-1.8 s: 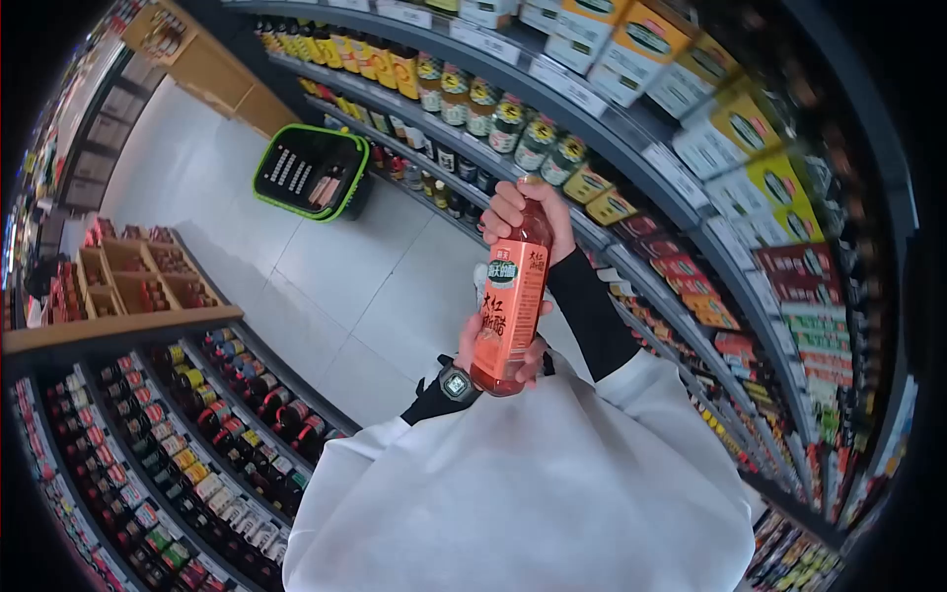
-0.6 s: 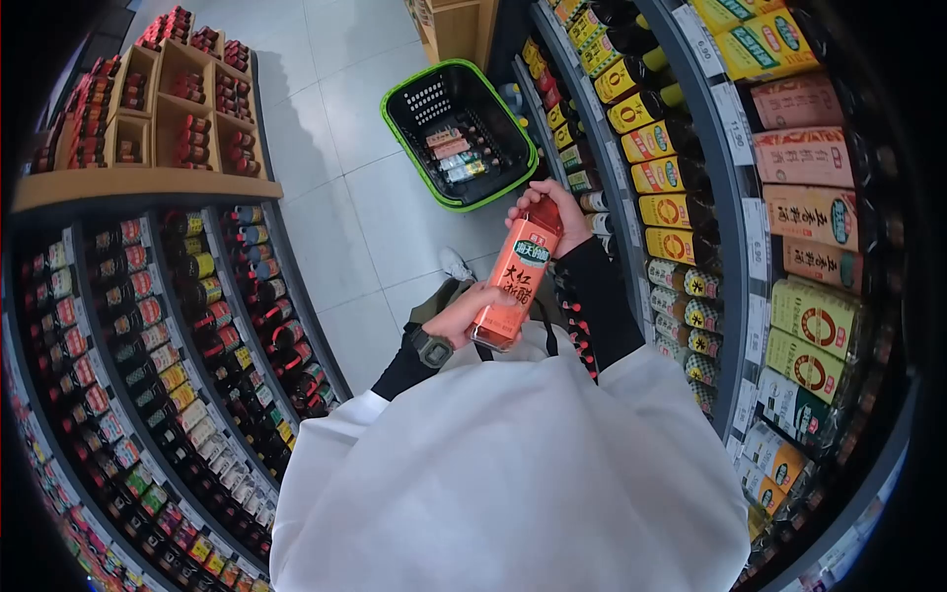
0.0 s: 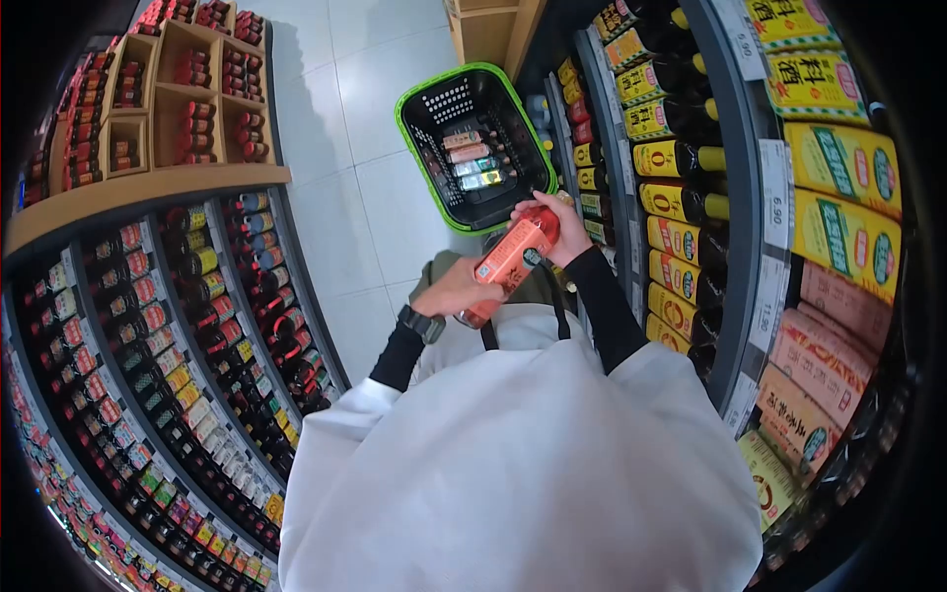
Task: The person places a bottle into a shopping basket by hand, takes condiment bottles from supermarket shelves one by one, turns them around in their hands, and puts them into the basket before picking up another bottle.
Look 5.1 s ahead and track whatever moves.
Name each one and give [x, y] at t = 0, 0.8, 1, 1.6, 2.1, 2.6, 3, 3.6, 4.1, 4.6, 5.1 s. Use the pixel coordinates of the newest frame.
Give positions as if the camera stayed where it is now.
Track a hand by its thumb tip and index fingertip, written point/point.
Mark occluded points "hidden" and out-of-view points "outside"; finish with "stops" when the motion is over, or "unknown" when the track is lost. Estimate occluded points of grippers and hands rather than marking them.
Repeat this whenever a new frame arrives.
red vinegar bottle with orange label: [509, 262] [487, 192] [472, 182] [470, 193] [496, 172] [495, 148] [490, 140] [483, 134] stops
left hand: [504, 296]/[503, 281] [439, 148]/[446, 156] [434, 130]/[443, 141] [450, 144]/[455, 152] [464, 196]/[470, 194] [484, 184]/[481, 183] [484, 185]/[482, 184] [487, 180]/[483, 179] [490, 178]/[487, 179] [481, 180]/[476, 183] [431, 233]/[426, 247]
right hand: [540, 194]/[525, 206] [549, 189]/[531, 179] [507, 203]/[510, 184] [466, 237]/[478, 221] [489, 198]/[497, 199] [497, 169]/[505, 169] [489, 158]/[497, 156] [484, 152]/[489, 150] [477, 151]/[483, 150] [489, 156]/[508, 157] [493, 256]/[494, 255]

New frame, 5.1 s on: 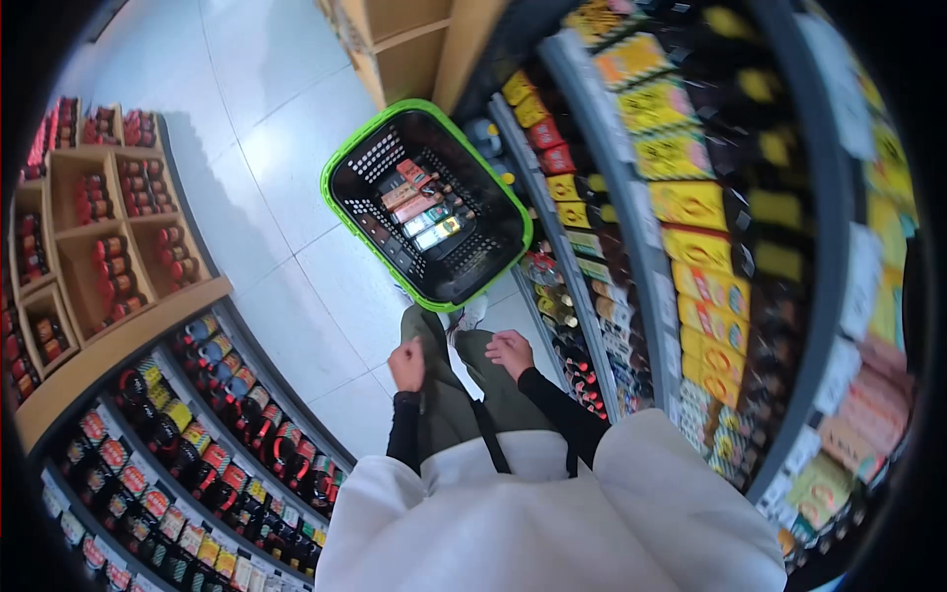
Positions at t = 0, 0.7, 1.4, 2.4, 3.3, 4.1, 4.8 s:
left hand: [417, 338]/[415, 353] [429, 362]/[414, 366] [433, 429]/[426, 419] [546, 454]/[532, 453] [568, 463]/[554, 469] [680, 519]/[675, 513] [687, 529]/[683, 530]
right hand: [495, 338]/[493, 336] [579, 434]/[575, 429] [574, 498]/[571, 494] [624, 527]/[616, 525] [688, 552]/[692, 549] [697, 535]/[700, 530] [676, 548]/[680, 548]

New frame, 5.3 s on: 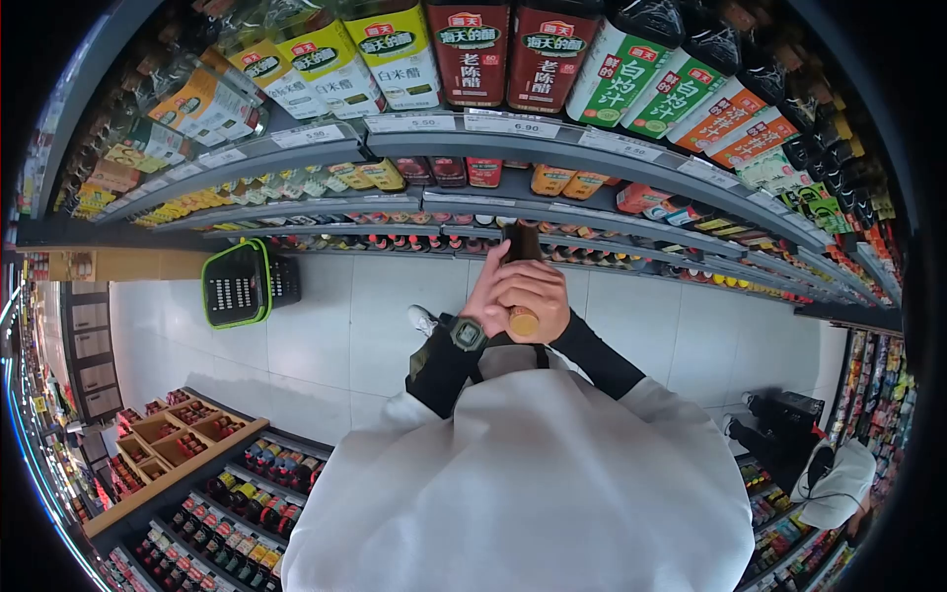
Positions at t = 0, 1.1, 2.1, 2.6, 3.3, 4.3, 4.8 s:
dark vinegar bottle with red label: [522, 259] [513, 307] [524, 296] [526, 293] [531, 293] [517, 299] [514, 303]
left hand: [535, 282]/[536, 274] [501, 372]/[542, 345] [499, 331]/[565, 312] [528, 339]/[548, 312] [536, 336]/[556, 308] [516, 328]/[548, 316] [510, 327]/[545, 321]
right hand: [494, 307]/[503, 299] [566, 192]/[508, 211] [566, 181]/[540, 205] [561, 185]/[522, 207] [569, 186]/[534, 208] [540, 197]/[519, 220] [531, 208]/[515, 233]

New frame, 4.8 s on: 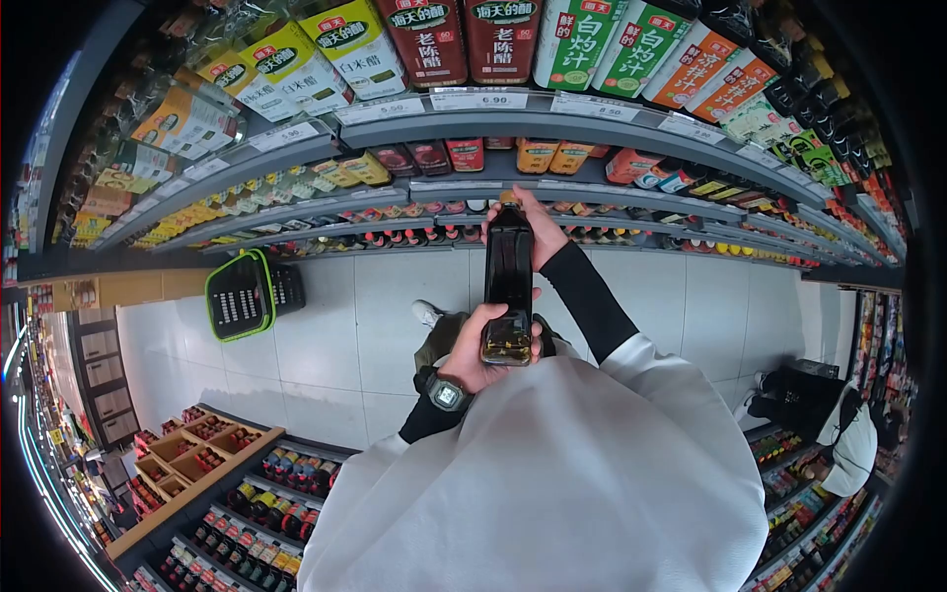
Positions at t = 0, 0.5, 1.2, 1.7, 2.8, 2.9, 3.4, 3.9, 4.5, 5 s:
left hand: [500, 304]/[537, 296] [502, 307]/[537, 300] [489, 303]/[518, 310] [470, 290]/[528, 317] [476, 281]/[528, 312] [476, 282]/[528, 313] [477, 285]/[535, 295] [476, 285]/[541, 306] [474, 283]/[535, 306] [474, 286]/[535, 310]

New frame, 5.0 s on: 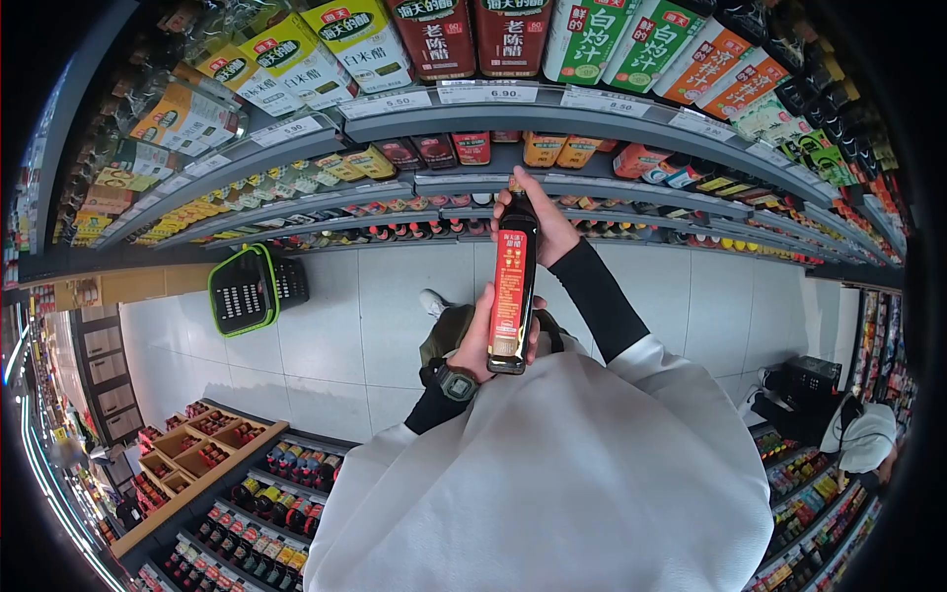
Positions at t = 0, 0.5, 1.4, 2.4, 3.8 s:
dark vinegar bottle with red label: [513, 286] [512, 289] [491, 292] [259, 329] [181, 308]
left hand: [482, 282]/[543, 306] [481, 286]/[541, 310] [451, 295]/[532, 305] [238, 327]/[280, 317] [179, 297]/[194, 318]
right hand: [520, 167]/[511, 204] [520, 170]/[510, 207] [471, 171]/[485, 201] [220, 263]/[232, 270] [167, 257]/[171, 266]

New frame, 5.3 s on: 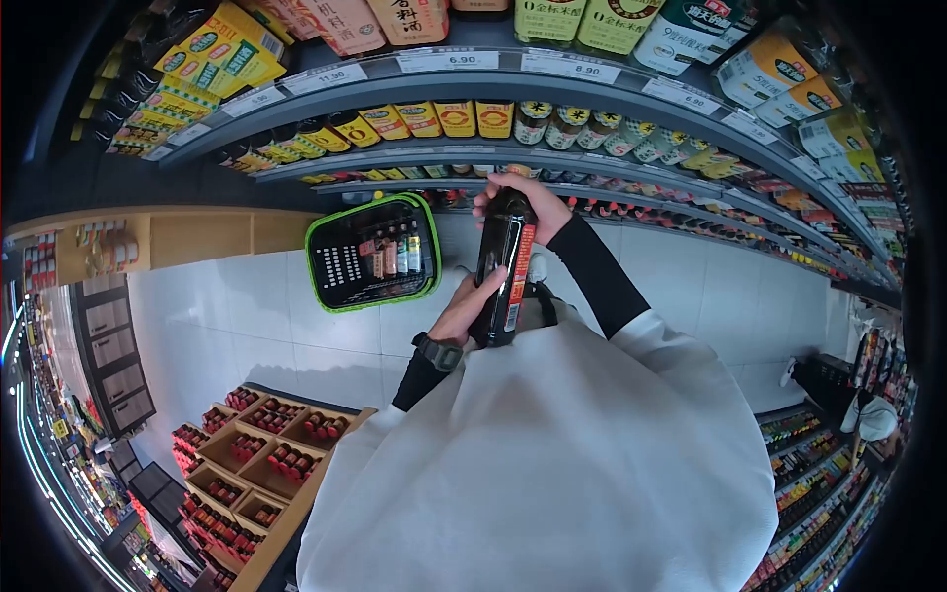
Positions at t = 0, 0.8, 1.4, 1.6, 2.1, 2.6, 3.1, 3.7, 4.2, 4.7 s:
dark vinegar bottle with red label: [503, 266] [486, 253] [467, 258] [461, 259] [446, 264] [402, 269] [398, 271] [379, 279] [369, 286] [375, 292]
left hand: [500, 265]/[512, 279] [455, 247]/[524, 265] [439, 253]/[503, 264] [437, 255]/[494, 263] [416, 255]/[467, 264] [402, 285]/[425, 278] [398, 309]/[373, 280] [376, 309]/[360, 277] [342, 308]/[340, 280] [336, 304]/[322, 285]
right hand: [495, 175]/[496, 194] [491, 138]/[459, 168] [452, 156]/[440, 183] [446, 158]/[437, 182] [428, 174]/[429, 195] [389, 183]/[390, 197] [399, 217]/[395, 229] [395, 235]/[383, 238] [405, 296]/[407, 280] [397, 305]/[391, 295]

